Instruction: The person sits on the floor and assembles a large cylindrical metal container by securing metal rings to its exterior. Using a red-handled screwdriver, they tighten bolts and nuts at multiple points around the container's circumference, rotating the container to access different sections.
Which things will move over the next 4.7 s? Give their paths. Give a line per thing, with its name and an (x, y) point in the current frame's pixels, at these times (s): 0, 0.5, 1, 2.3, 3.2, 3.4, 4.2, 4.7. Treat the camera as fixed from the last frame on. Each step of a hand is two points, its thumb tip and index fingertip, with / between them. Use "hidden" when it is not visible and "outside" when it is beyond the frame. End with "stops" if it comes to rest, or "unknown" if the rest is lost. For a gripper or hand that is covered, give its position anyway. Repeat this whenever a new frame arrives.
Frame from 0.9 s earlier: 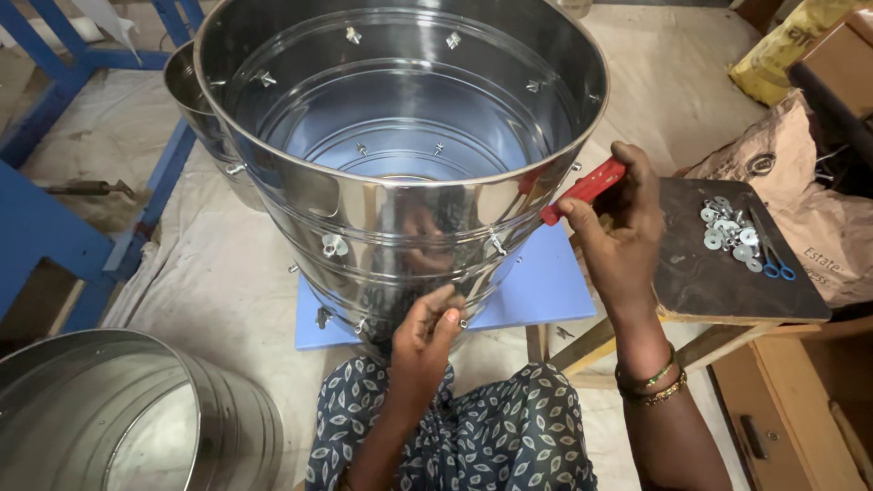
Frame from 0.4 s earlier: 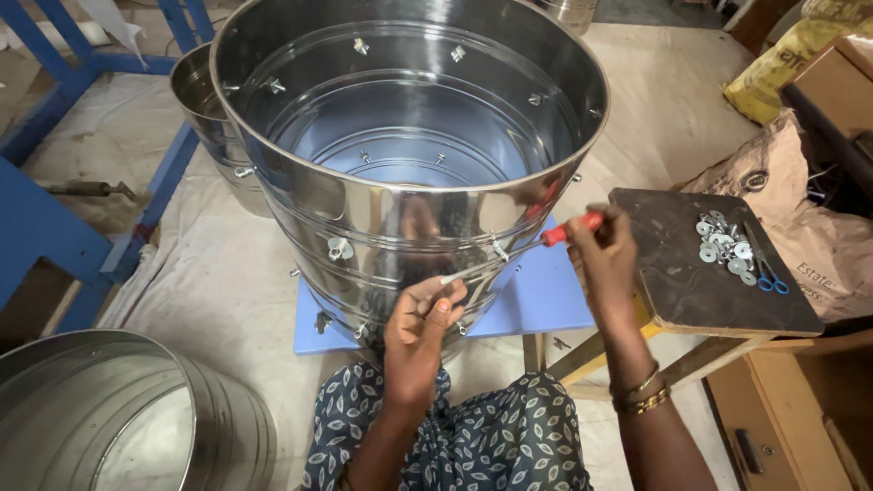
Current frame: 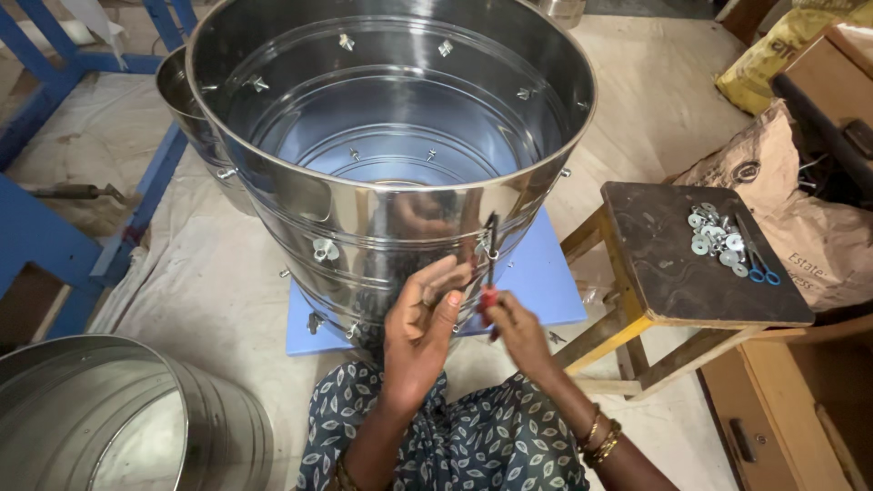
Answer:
red-handled screwdriver: (490, 280) (463, 312) (566, 303) (536, 235) (480, 279) (483, 279) (557, 247) (527, 246)
left hand: (455, 296)/(452, 260) (429, 300)/(423, 275) (385, 156)/(374, 132) (393, 154)/(369, 179) (397, 161)/(375, 180) (398, 162)/(377, 180) (528, 177)/(491, 181) (564, 160)/(535, 168)
right hand: (493, 306)/(484, 301) (446, 341)/(446, 323) (528, 308)/(529, 314) (495, 239)/(492, 253) (486, 254)/(492, 241) (486, 251)/(492, 240) (518, 259)/(511, 262) (495, 250)/(491, 263)

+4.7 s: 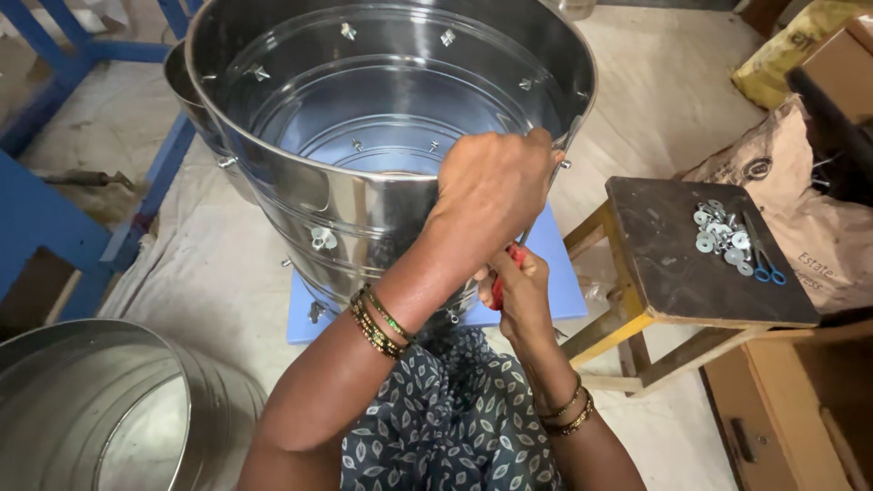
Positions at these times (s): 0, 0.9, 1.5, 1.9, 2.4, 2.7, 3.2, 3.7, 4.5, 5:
large shiny steel cylindrical container: (393, 164) (395, 160) (383, 159) (384, 158) (389, 152) (389, 144) (396, 142) (401, 144) (388, 154) (386, 157)
red-handled screwdriver: (522, 243) (631, 247) (537, 229) (536, 229) (608, 233) (628, 216) (592, 181) (590, 191) (616, 244) (603, 276)
light blue square board: (434, 269) (434, 269) (434, 269) (434, 269) (434, 269) (434, 269) (434, 269) (434, 269) (437, 242) (461, 228)
left hand: (560, 156)/(530, 163) (377, 130)/(345, 169) (353, 121)/(329, 154) (350, 121)/(331, 144) (555, 163)/(510, 160) (553, 158)/(509, 161) (523, 168)/(480, 177) (538, 172)/(488, 176) (366, 155)/(312, 182) (368, 141)/(309, 178)
right hand: (489, 246)/(486, 258) (590, 247)/(575, 259) (502, 236)/(489, 252) (497, 238)/(488, 251) (567, 238)/(551, 248) (595, 210)/(577, 221) (559, 183)/(549, 204) (595, 194)/(580, 195) (668, 255)/(662, 229) (626, 300)/(631, 280)

